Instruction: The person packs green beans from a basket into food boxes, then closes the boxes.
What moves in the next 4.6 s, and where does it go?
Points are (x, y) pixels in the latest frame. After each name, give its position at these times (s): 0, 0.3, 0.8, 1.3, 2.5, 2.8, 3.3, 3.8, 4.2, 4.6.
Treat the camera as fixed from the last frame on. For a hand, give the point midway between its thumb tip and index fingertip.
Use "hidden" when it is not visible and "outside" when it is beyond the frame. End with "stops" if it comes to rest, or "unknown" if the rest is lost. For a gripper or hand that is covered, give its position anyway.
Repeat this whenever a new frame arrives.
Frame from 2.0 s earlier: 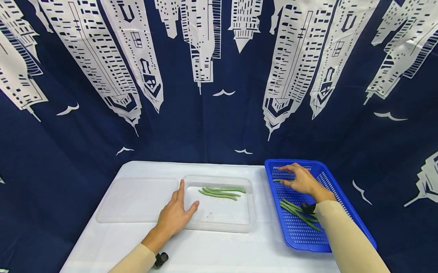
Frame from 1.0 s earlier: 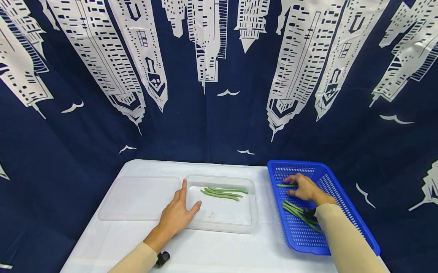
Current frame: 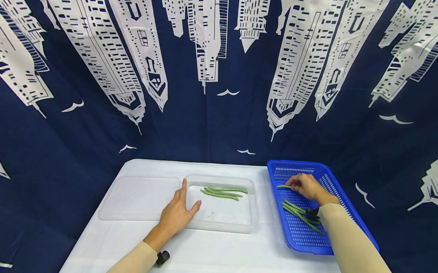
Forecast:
green bean: (293, 187) (292, 183) (292, 176) (282, 171) (235, 181) (228, 184) (220, 191) (217, 195) stops
right hand: (295, 188) (295, 184) (295, 177) (283, 171) (238, 182) (230, 185) (222, 190) (219, 194) stops

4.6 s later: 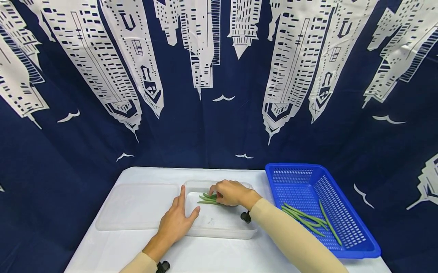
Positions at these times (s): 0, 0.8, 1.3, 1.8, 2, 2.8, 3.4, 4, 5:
green bean: hidden hidden hidden hidden hidden (304, 214) (304, 214) (304, 212) (300, 202)
right hand: (218, 198) (229, 194) (244, 188) (262, 184) (269, 182) (294, 194) (304, 210) (305, 209) (299, 199)

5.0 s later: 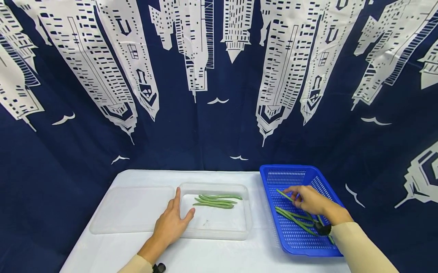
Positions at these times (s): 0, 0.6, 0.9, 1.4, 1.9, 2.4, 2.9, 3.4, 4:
green bean: (294, 202) (288, 197) (282, 196) (267, 197) (254, 199) (235, 199) (222, 201) (217, 203) (215, 205)
right hand: (292, 199) (286, 192) (278, 190) (264, 194) (250, 196) (233, 198) (221, 198) (215, 203) (212, 205)

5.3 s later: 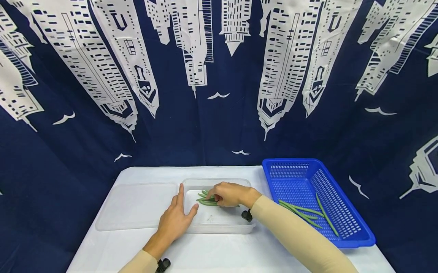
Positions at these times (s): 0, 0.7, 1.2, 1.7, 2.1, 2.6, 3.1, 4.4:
green bean: (298, 212) (298, 212) (298, 212) (298, 212) (298, 212) (298, 212) (298, 212) (296, 203)
right hand: (218, 201) (225, 198) (236, 194) (252, 189) (265, 185) (284, 185) (289, 202) (292, 197)

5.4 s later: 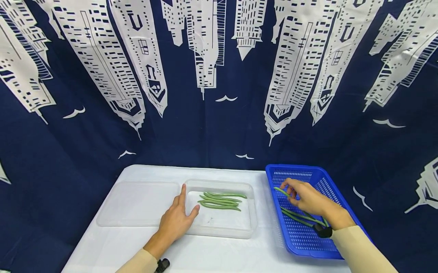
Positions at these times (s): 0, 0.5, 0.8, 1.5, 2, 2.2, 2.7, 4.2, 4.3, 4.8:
green bean: (292, 199) (282, 196) (275, 197) (249, 198) (231, 197) (226, 197) (222, 201) (219, 212) stops
right hand: (289, 195) (279, 192) (271, 193) (246, 195) (229, 196) (224, 195) (217, 200) (216, 211) (217, 210) (222, 205)

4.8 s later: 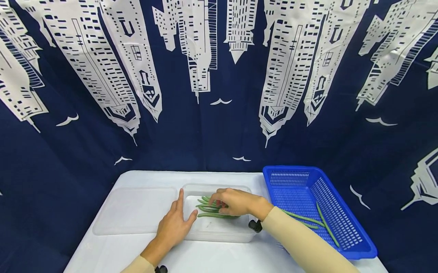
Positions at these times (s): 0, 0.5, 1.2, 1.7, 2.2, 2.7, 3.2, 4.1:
right hand: (220, 208) (236, 202) (264, 195) (282, 196) (294, 210) (297, 213) (299, 215) (298, 209)

